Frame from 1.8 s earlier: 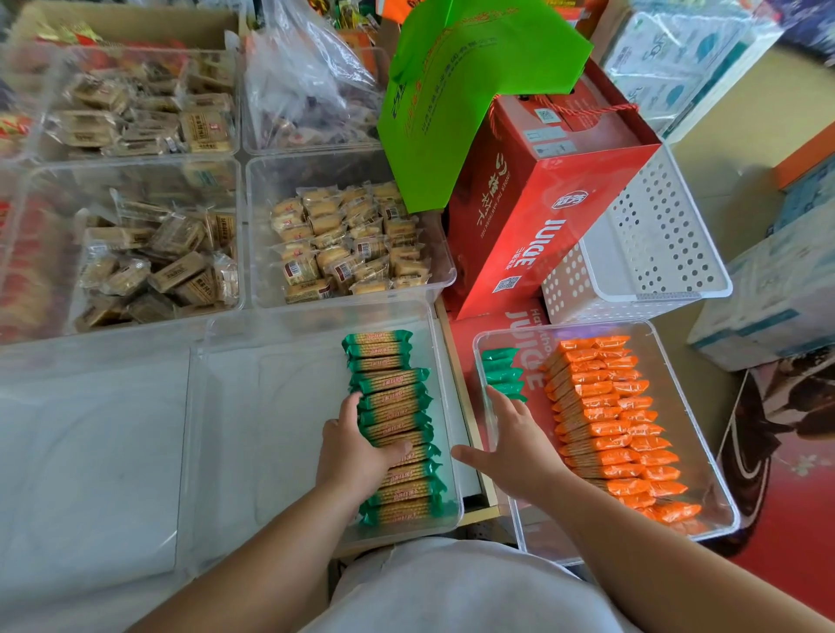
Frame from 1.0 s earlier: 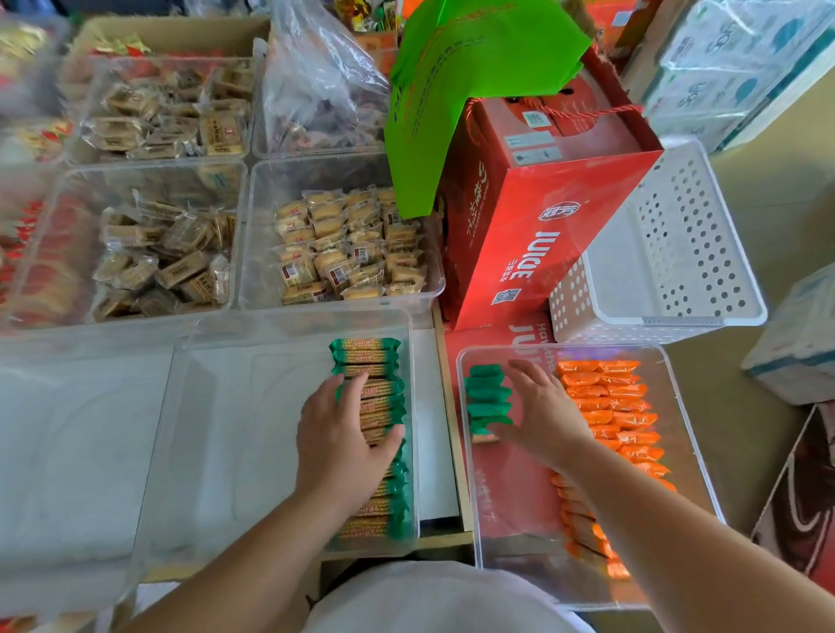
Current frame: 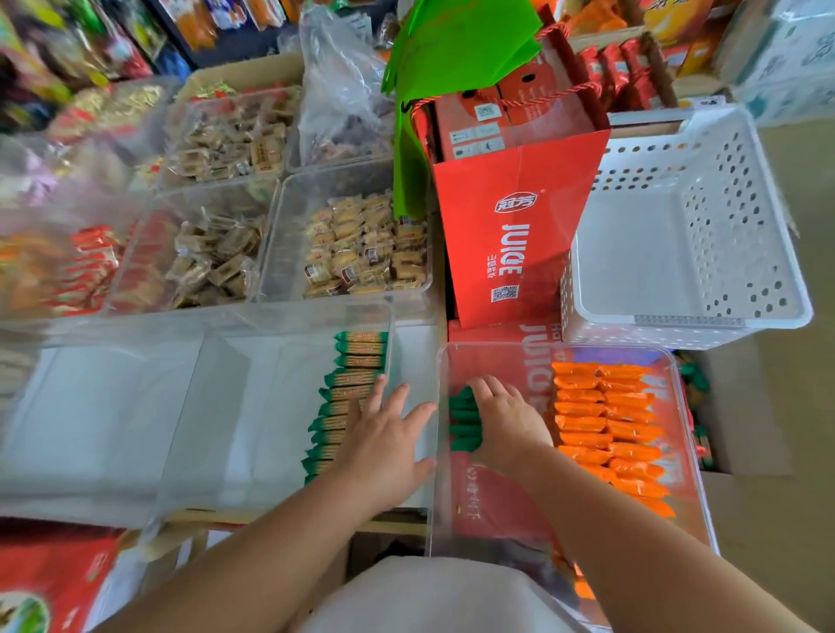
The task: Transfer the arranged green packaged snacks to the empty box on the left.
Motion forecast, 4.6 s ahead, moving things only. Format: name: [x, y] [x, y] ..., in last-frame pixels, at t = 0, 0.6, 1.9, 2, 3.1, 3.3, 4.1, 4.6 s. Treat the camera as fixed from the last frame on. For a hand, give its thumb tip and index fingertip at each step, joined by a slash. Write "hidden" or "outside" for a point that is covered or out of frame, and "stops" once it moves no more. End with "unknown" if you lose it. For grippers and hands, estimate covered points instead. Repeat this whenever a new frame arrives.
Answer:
bunch of green snack packets: [466, 419] [435, 439] [337, 336] [338, 337] [346, 340] [345, 337] [342, 338] [353, 341]
left hand: [438, 448]/[433, 392] [450, 521]/[421, 378] [334, 376]/[325, 304] [339, 374]/[328, 301] [350, 364]/[350, 352] [343, 375]/[345, 360] [356, 360]/[315, 316] [362, 355]/[329, 320]
right hand: [467, 452]/[467, 386] [432, 496]/[440, 401] [376, 428]/[412, 380] [376, 430]/[412, 383] [382, 441]/[408, 399] [382, 443]/[407, 399] [363, 422]/[392, 390] [363, 423]/[387, 393]

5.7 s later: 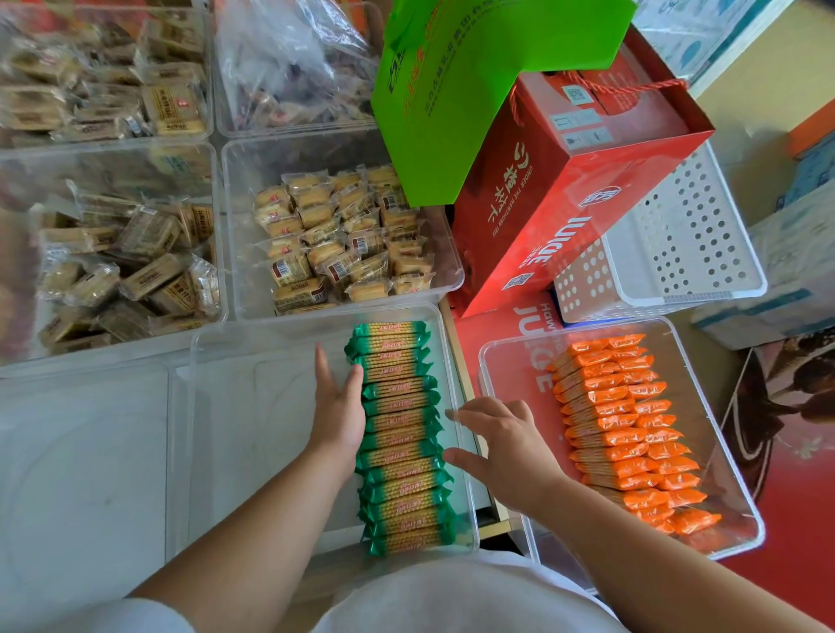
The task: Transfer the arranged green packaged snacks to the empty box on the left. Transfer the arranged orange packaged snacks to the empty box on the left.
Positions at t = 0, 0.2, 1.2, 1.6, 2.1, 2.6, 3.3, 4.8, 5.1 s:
bunch of orange snack packets: [613, 467] [613, 467] [613, 467] [613, 467] [613, 467] [613, 467] [621, 476] [616, 488] [621, 495]
left hand: [359, 358]/[321, 340] [358, 366]/[360, 371] [370, 414]/[398, 442] [371, 439]/[401, 463] [381, 436]/[354, 423] [581, 507]/[540, 463] [577, 533]/[538, 493] [579, 536]/[544, 493] [602, 539]/[546, 480]
right hand: [443, 447]/[448, 402] [444, 447]/[448, 402] [449, 438]/[454, 394] [454, 475]/[460, 455] [508, 476]/[504, 420] [667, 538]/[627, 462] [651, 532]/[614, 466] [638, 535]/[615, 523] [651, 531]/[644, 524]

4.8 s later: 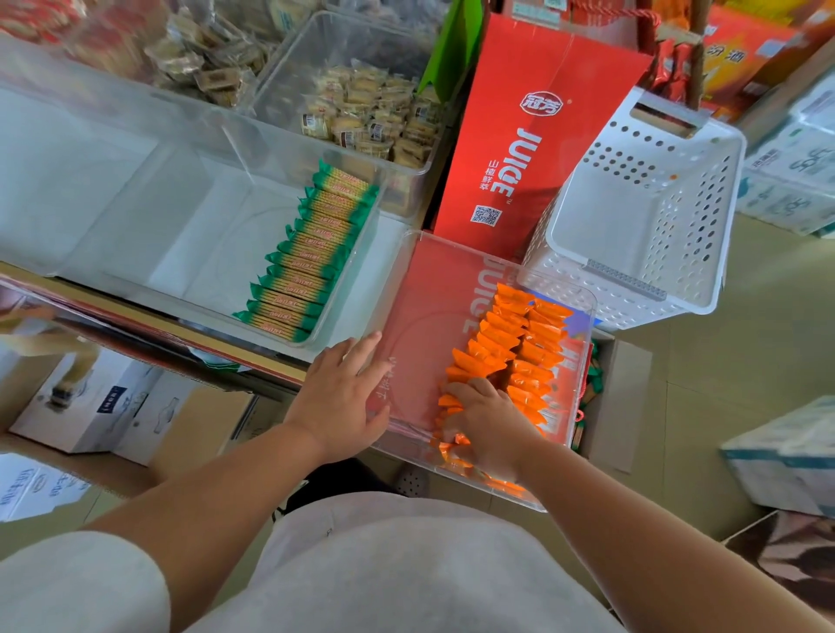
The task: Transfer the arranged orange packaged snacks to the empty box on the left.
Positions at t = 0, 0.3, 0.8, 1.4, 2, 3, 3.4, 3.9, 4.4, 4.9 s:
bunch of orange snack packets: [461, 418] [447, 400] [457, 393] [316, 259] [38, 137] [102, 254] [99, 256] [96, 260] [88, 258] [82, 252]
left hand: [389, 406]/[388, 368] [401, 413]/[394, 355] [441, 450]/[470, 328] [328, 322]/[323, 228] [60, 194]/[44, 110] [101, 270]/[122, 226] [120, 237]/[129, 234] [105, 235]/[117, 234] [108, 224]/[116, 236] [190, 217]/[201, 202]
right hand: [445, 450]/[436, 435] [444, 428]/[442, 418] [450, 416]/[454, 404] [317, 283]/[359, 232] [31, 161]/[108, 144] [95, 229]/[158, 216] [109, 236]/[141, 234] [102, 230]/[146, 227] [99, 230]/[154, 221] [313, 278]/[335, 264]

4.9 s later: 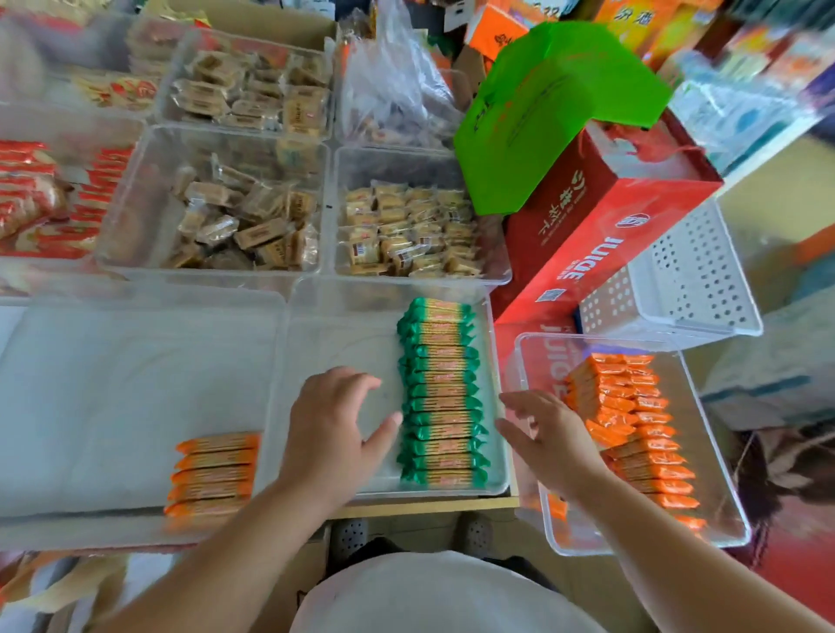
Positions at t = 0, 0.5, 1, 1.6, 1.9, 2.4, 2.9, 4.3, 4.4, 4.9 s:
bunch of orange snack packets: [607, 412] [607, 412] [601, 424] [652, 419] [596, 419] [404, 394] [211, 360] [247, 394] [246, 394] [238, 391]
left hand: [397, 413]/[376, 388] [560, 466]/[528, 436] [558, 452]/[539, 402] [642, 476]/[591, 383] [625, 482]/[607, 375] [422, 458]/[403, 359] [228, 400]/[178, 335] [224, 369]/[208, 364] [213, 377]/[189, 376] [215, 387]/[195, 385]
right hand: [498, 421]/[499, 397] [601, 433]/[617, 387] [611, 445]/[609, 406] [677, 456]/[657, 390] [631, 471]/[608, 385] [394, 433]/[403, 348] [282, 395]/[303, 356] [261, 422]/[283, 376] stops

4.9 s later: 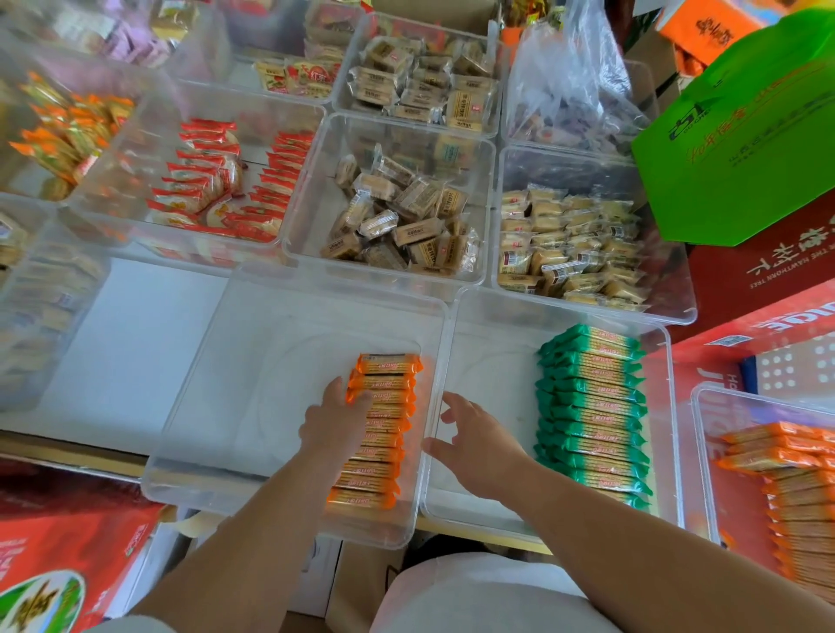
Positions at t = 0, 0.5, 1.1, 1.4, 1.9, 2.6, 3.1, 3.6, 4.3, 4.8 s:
single orange snack packet: [697, 568] [697, 568] [695, 559] [700, 563] [767, 473] [755, 481] outside [693, 520] hidden hidden
bunch of orange snack packets: [770, 445] [770, 445] [770, 445] [770, 445] [766, 440] [745, 456] [831, 523] [666, 483] [371, 331] [385, 345]
left hand: [369, 385]/[344, 376] [621, 440]/[591, 405] [719, 540]/[686, 471] [717, 534]/[687, 469] [710, 533]/[684, 470] [729, 532]/[697, 465] outside [737, 576]/[684, 456] [366, 354]/[352, 311] [403, 365]/[378, 314]
right hand: [419, 434]/[438, 384] [666, 436]/[665, 418] [715, 557]/[711, 527] [718, 558]/[718, 547] [789, 478]/[796, 435] [767, 502]/[768, 450] outside [732, 580]/[689, 450] [429, 437]/[432, 373] [416, 425]/[418, 374]

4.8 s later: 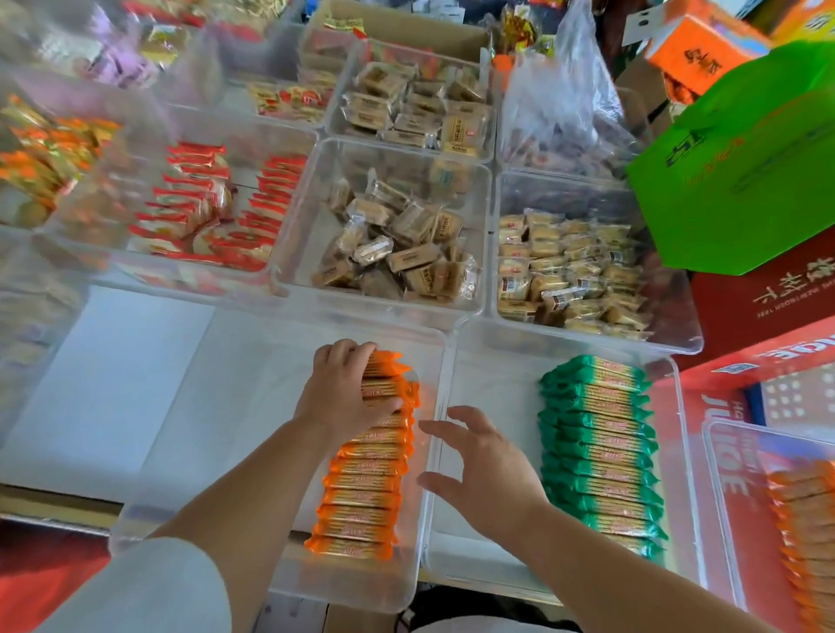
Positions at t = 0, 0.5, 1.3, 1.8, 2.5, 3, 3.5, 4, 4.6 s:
left hand: [401, 400]/[373, 344] [372, 358]/[345, 349] [393, 365]/[370, 357] [399, 353]/[348, 342] [391, 378]/[342, 346] [388, 353]/[322, 352] [390, 398]/[357, 377] [374, 399]/[342, 379] [390, 374]/[357, 375]

